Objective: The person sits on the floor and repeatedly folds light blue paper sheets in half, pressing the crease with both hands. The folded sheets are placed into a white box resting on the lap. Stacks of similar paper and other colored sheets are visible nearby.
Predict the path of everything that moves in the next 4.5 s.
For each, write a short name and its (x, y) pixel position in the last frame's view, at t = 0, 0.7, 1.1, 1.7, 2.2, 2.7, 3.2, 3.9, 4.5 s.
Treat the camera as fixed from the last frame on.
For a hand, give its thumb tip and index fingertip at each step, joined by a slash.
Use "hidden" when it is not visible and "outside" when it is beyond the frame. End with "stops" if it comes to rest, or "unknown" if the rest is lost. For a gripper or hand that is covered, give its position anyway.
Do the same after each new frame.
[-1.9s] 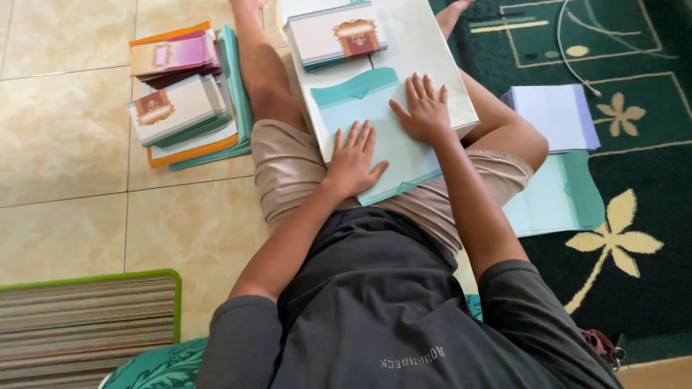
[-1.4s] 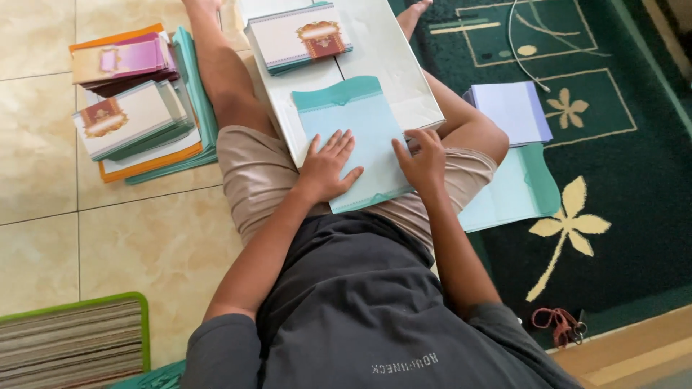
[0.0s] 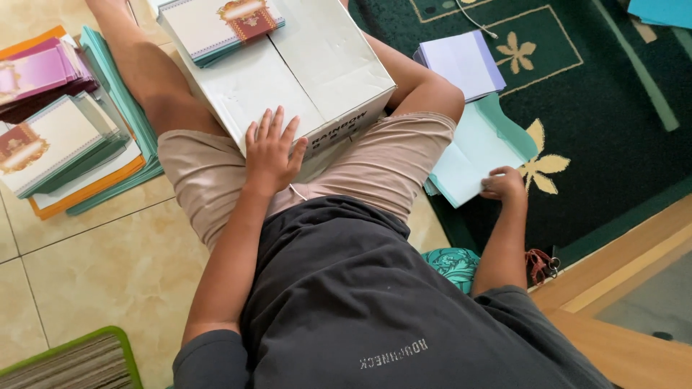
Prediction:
teal and light blue invitation card: (481, 149) (467, 146) (462, 142) stops
teal and light blue invitation card: (221, 22) (221, 22) (221, 22) (218, 16) (294, 85) (283, 83) (293, 91) (285, 113) (291, 122)
left hand: (307, 142)/(298, 119) (303, 146)/(294, 122) (283, 119)/(268, 100) (214, 52)/(213, 54) (272, 90)/(259, 62) (237, 63)/(220, 45) (274, 105)/(271, 78) (233, 92)/(234, 84) (276, 110)/(247, 85)
right hand: (485, 177)/(493, 173) (453, 165)/(483, 151) (341, 86)/(351, 50) (309, 93)/(316, 66) (325, 80)/(329, 55) (324, 82)/(328, 56) (335, 80)/(340, 61) (340, 125)/(341, 128) (330, 126)/(319, 112)

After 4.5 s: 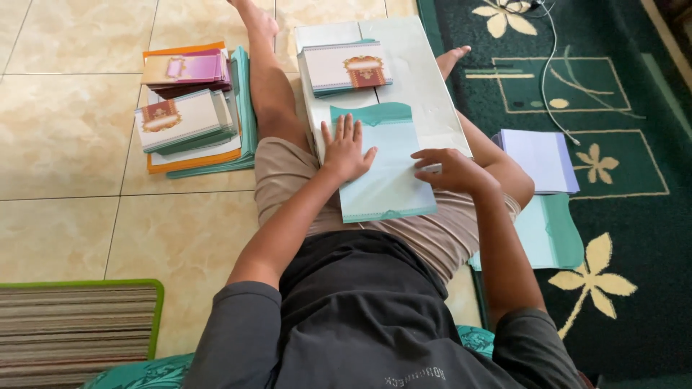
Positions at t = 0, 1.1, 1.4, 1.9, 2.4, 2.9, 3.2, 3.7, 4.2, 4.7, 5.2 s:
left hand: (374, 149)/(357, 124) (364, 144)/(349, 119) (362, 159)/(344, 130) (359, 161)/(342, 130) (368, 157)/(357, 127) (394, 187)/(382, 159) (366, 182)/(351, 150) (372, 183)/(351, 149) (385, 174)/(365, 146) (359, 167)/(345, 135) (376, 157)/(368, 138)
right hand: (421, 174)/(414, 160) (389, 130)/(406, 116) (382, 132)/(402, 115) (380, 126)/(394, 107) (394, 164)/(407, 141) (394, 157)/(405, 135) (383, 160)/(396, 138) (398, 158)/(410, 140) (400, 157)/(410, 141) (353, 155)/(343, 135) (378, 129)/(399, 112)

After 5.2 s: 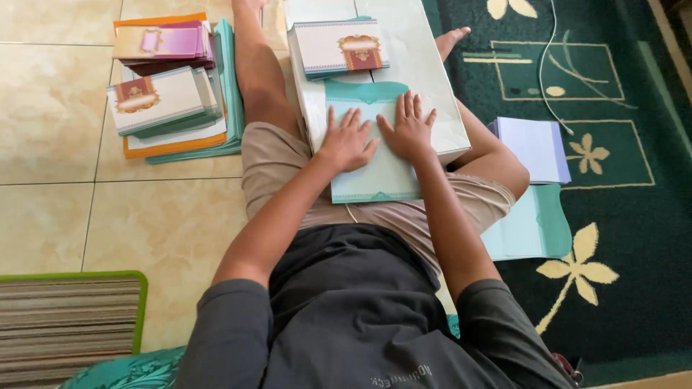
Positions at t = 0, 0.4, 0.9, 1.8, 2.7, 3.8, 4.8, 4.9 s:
teal and light blue invitation card: (372, 142) (375, 144) (381, 161) (537, 236) (523, 220) stops
teal and light blue invitation card: (341, 48) (341, 48) (341, 48) (341, 48) (341, 48) (393, 84) (362, 110) (361, 113)
left hand: (375, 143)/(368, 122) (350, 127)/(331, 99) (359, 138)/(350, 115) (356, 143)/(343, 116) (354, 134)/(336, 115) (358, 72)/(374, 65) (325, 83)/(309, 57) (321, 83)/(306, 65)
right hand: (378, 113)/(401, 96) (379, 118)/(401, 96) (410, 172)/(430, 157) (518, 263)/(550, 261) (506, 175)/(515, 158) (411, 103)/(423, 83) (400, 127)/(425, 97) (397, 144)/(400, 119)

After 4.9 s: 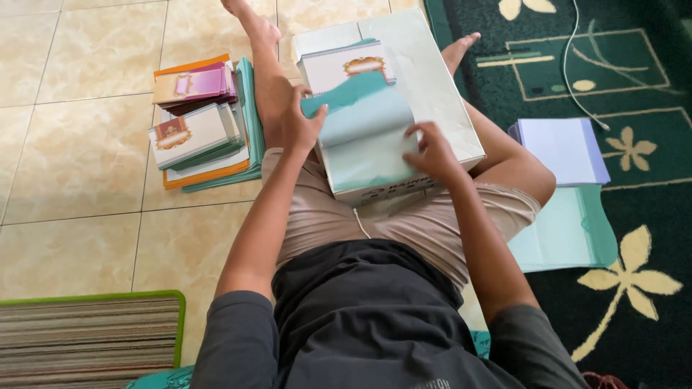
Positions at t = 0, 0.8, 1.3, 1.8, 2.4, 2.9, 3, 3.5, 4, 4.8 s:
teal and light blue invitation card: (368, 132) (367, 151) (373, 155) (377, 160) (383, 163) stops
left hand: (326, 108)/(311, 94) (386, 183)/(378, 157) (352, 196)/(347, 161) (365, 182)/(357, 164) (369, 137)/(362, 118) (366, 135)/(354, 114) (361, 134)/(345, 112) (373, 145)/(357, 122) (361, 135)/(343, 111) (371, 143)/(359, 121)
right hand: (406, 158)/(406, 133) (397, 168)/(400, 152) (342, 200)/(352, 168) (389, 153)/(411, 131) (386, 153)/(410, 137) (379, 120)/(401, 103) (380, 120)/(402, 104) (380, 120)/(403, 103) (354, 187)/(359, 154) (392, 122)/(405, 104)

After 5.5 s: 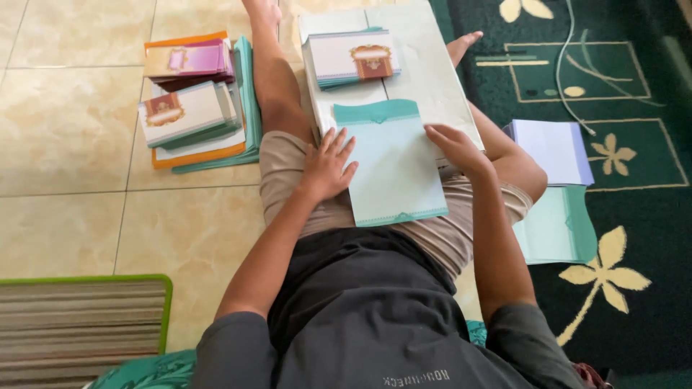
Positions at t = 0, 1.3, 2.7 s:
teal and light blue invitation card: (390, 162) (554, 230) (550, 220)
left hand: (356, 165)/(354, 141) (381, 179)/(383, 148) (361, 104)/(361, 85)
right hand: (430, 130)/(429, 127) (541, 249)/(557, 258) (526, 136)/(540, 124)

